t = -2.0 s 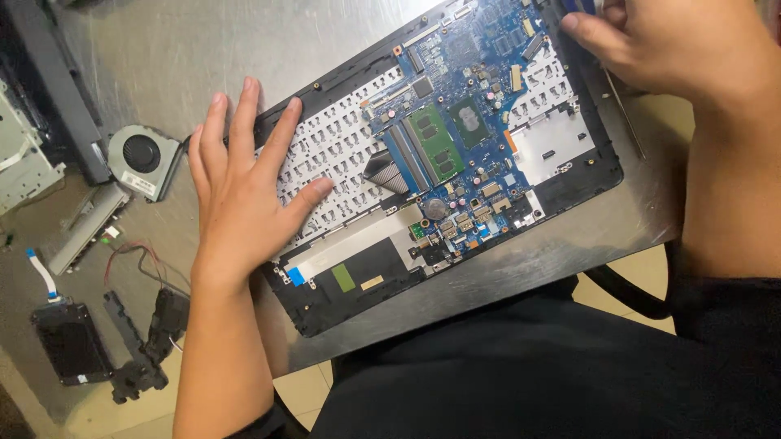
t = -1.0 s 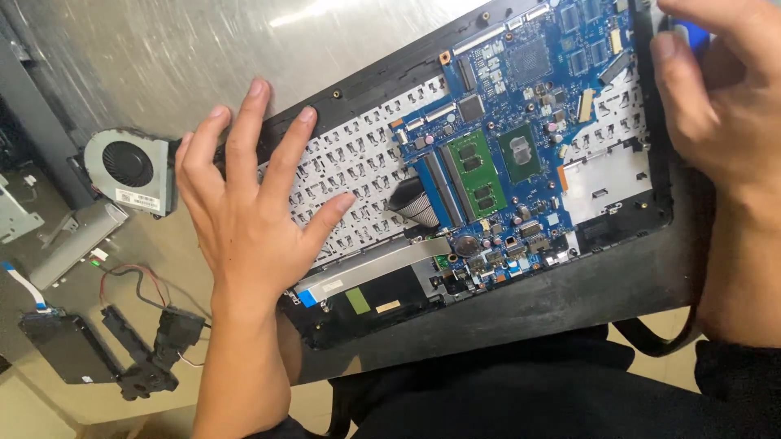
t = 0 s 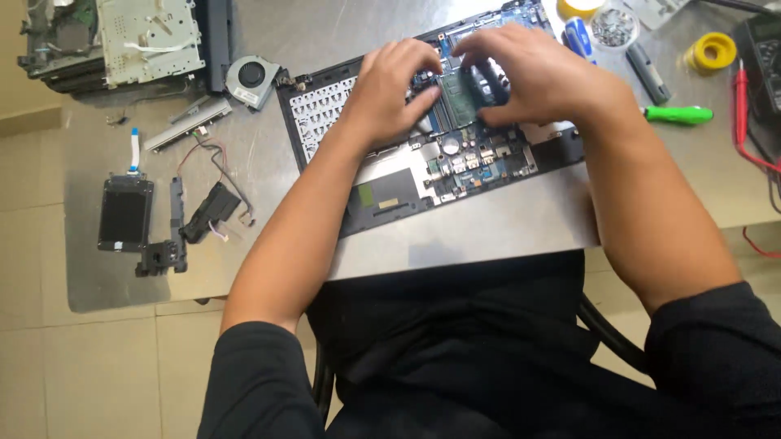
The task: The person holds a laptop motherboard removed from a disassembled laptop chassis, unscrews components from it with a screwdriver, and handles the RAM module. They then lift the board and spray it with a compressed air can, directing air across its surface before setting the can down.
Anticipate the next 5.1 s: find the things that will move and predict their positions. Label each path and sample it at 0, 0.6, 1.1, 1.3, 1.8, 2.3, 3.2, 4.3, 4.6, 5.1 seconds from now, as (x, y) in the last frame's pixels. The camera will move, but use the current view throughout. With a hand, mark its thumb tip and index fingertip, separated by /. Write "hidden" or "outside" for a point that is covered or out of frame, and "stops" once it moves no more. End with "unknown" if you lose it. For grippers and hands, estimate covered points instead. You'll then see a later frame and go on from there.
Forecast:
green RAM module: (459, 98) (459, 98) (459, 98) (461, 97) (460, 93) (464, 93) (454, 78) (194, 152) (199, 153) (189, 153)
left hand: (440, 88)/(439, 72) (444, 93)/(454, 69) (447, 93)/(454, 69) (452, 95)/(454, 73) (462, 100)/(455, 69) (463, 111)/(450, 47) (467, 112)/(442, 37) (222, 151)/(169, 164) (223, 148)/(171, 164) unknown
right hand: (489, 114)/(460, 56) (490, 123)/(492, 125) stops

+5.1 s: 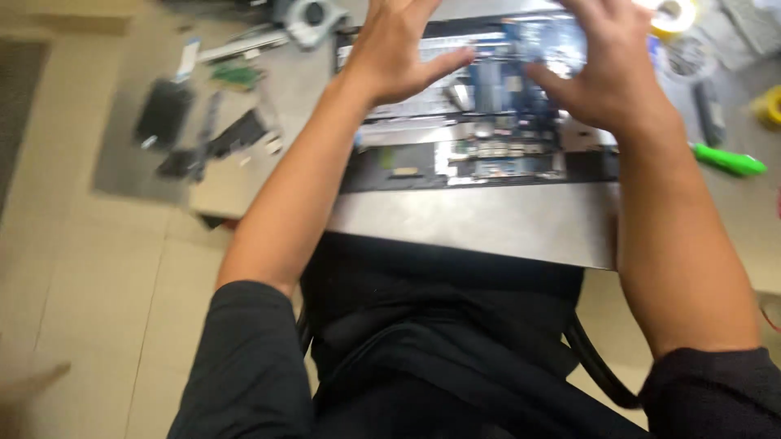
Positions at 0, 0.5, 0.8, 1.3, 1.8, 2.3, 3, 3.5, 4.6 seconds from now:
blue laptop motherboard: (522, 83) (533, 89) (539, 92) (546, 68) (558, 55) (493, 5) (503, 8) outside outside

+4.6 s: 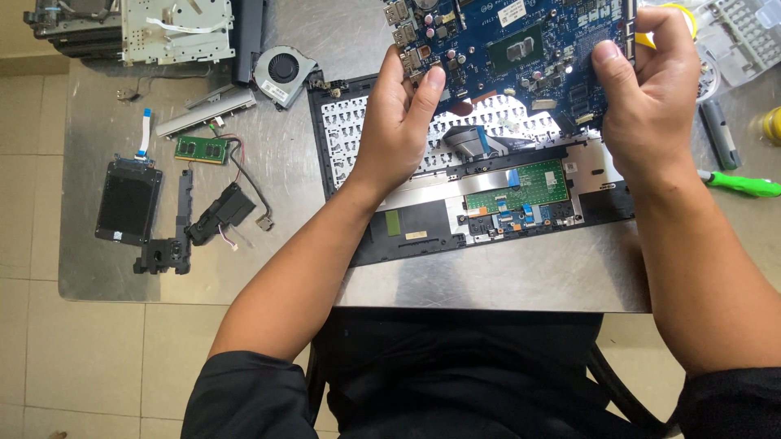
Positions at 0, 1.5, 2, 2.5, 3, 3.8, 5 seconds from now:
left hand: (438, 72)/(441, 44) (443, 75)/(442, 52) (448, 79)/(441, 52) stops

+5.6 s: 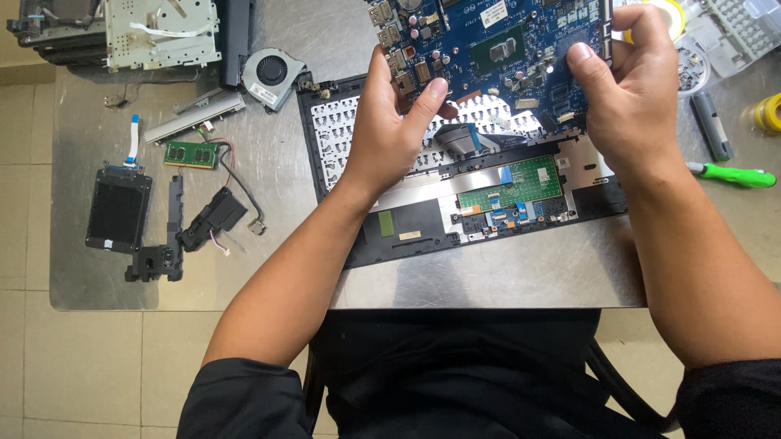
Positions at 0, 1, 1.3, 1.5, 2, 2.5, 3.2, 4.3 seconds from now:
right hand: (575, 49)/(598, 33) (566, 52)/(589, 35) (564, 54)/(588, 33) (565, 54)/(588, 34) (563, 54)/(586, 34) (560, 56)/(585, 37) (558, 58)/(583, 38) (556, 60)/(582, 43)

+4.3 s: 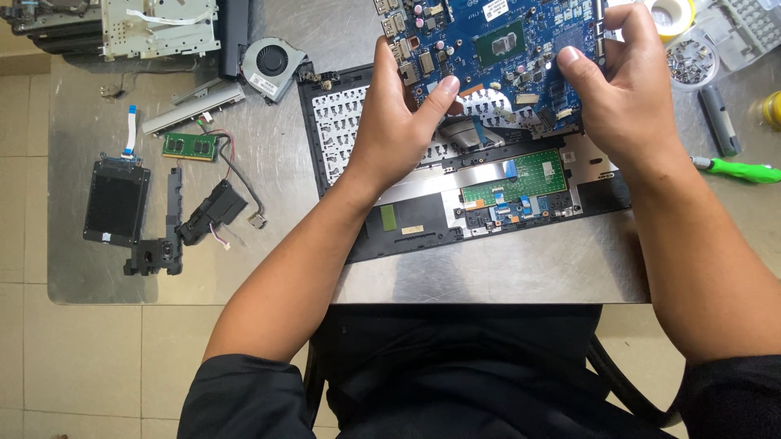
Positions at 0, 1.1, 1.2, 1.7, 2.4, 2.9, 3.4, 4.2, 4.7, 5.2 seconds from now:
left hand: (453, 77)/(428, 40) (454, 78)/(430, 47) (453, 78)/(428, 46) (453, 79)/(421, 42) (453, 83)/(413, 39) (454, 83)/(426, 49) (456, 84)/(427, 50) (454, 83)/(426, 51) (453, 80)/(427, 46) (333, 44)/(417, 43)
right hand: (564, 51)/(592, 34) (565, 53)/(593, 35) (564, 53)/(593, 35) (564, 54)/(589, 36) (563, 54)/(588, 35) (576, 45)/outside (572, 47)/outside (570, 49)/(598, 18) (581, 40)/outside (609, 48)/(640, 58)

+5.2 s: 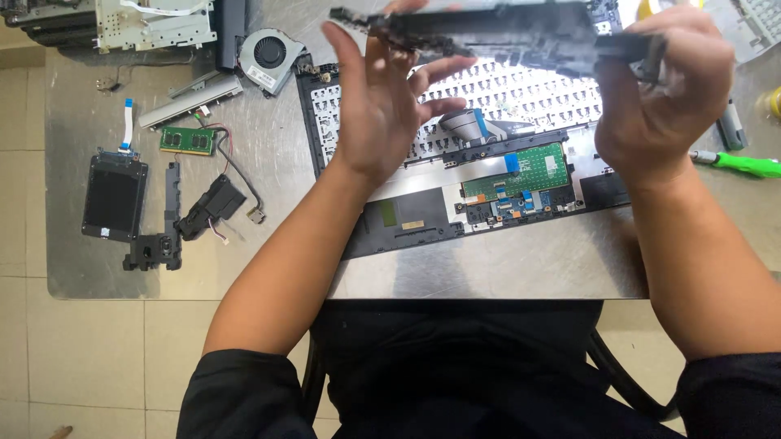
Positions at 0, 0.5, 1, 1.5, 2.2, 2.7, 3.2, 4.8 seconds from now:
blue laptop motherboard: (500, 34) (501, 72) (519, 34) (528, 30) (512, 48) (507, 125) (506, 144) (504, 145)
left hand: (329, 34)/(416, 33) (301, 47)/outside (419, 40)/(434, 31) (379, 31)/(443, 30) (430, 50)/(436, 36) (457, 74)/(466, 65) (463, 95)/(459, 57) (487, 131)/(481, 72)
right hand: (614, 38)/(646, 48) (613, 38)/(634, 52) (621, 44)/(644, 42) (626, 31)/(651, 37) (607, 29)/outside (582, 41)/(592, 8) (548, 68)/(541, 71) (588, 117)/(603, 112)

